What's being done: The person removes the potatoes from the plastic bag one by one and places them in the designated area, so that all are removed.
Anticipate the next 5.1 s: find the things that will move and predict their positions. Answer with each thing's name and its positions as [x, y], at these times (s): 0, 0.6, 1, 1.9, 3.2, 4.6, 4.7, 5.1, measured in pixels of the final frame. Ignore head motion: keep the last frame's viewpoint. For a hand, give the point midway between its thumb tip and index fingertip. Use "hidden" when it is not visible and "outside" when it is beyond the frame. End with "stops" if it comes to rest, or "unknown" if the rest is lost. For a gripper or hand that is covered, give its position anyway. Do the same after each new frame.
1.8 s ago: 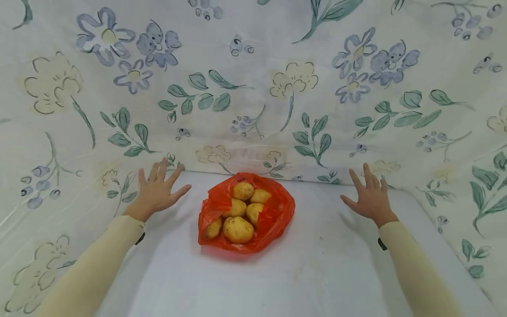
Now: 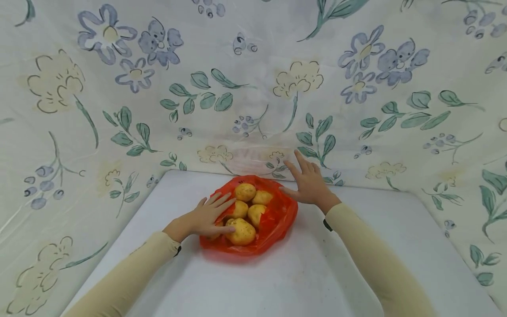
right hand: [270, 174] [254, 180] [247, 182] [236, 184] [229, 192] [227, 183] [227, 184] [231, 188]

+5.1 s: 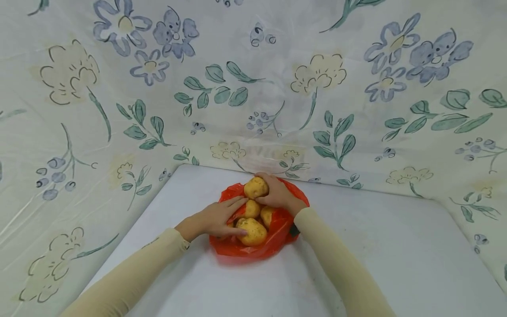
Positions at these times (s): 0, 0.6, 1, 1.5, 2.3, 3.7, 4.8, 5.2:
yellow oval potato: [256, 188] [256, 190] [256, 190] [255, 191] [261, 172] [300, 170] [326, 185] [333, 188]
right hand: [242, 186] [244, 188] [242, 189] [241, 189] [247, 171] [283, 168] [307, 181] [313, 185]

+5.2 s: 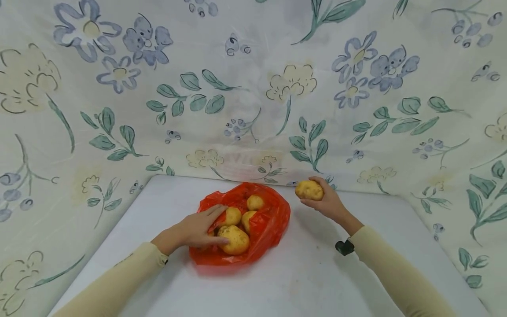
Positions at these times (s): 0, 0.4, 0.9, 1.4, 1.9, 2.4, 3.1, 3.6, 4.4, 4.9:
yellow oval potato: [310, 190] [312, 193] [311, 198] [309, 205] [307, 202] [304, 205] stops
right hand: [292, 188] [294, 192] [292, 195] [293, 204] [292, 202] [290, 206] stops

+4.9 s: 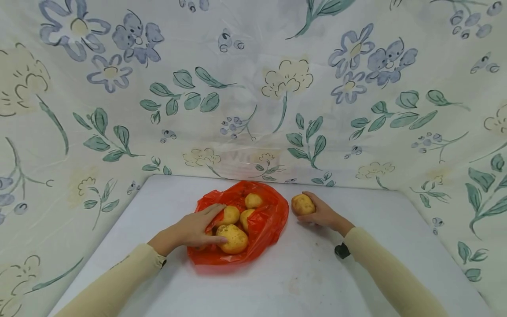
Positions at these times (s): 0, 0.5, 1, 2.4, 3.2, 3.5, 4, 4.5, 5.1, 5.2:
right hand: [286, 204] [287, 201] [288, 201] [301, 191] [315, 192] [315, 195] [314, 199] unknown

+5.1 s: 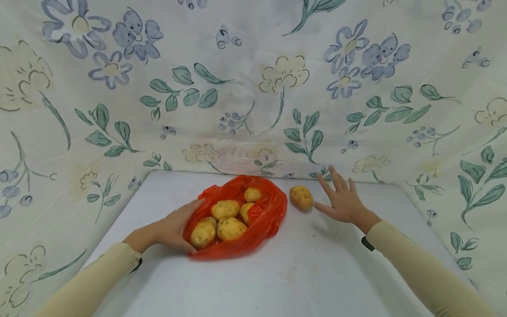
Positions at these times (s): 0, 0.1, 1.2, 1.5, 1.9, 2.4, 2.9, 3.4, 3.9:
left hand: [192, 223] [193, 223] [188, 232] stops

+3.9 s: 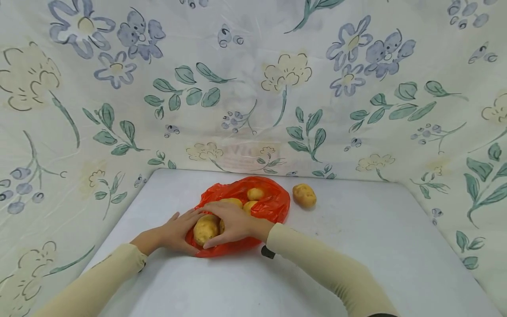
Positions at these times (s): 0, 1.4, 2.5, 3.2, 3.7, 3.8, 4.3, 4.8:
large yellow potato: [206, 230] [204, 228] [210, 213] [227, 204] [244, 192] [247, 189] [266, 174] [288, 168]
right hand: [189, 226] [188, 227] [191, 213] [207, 203] [224, 192] [227, 189] [245, 175] [267, 168]

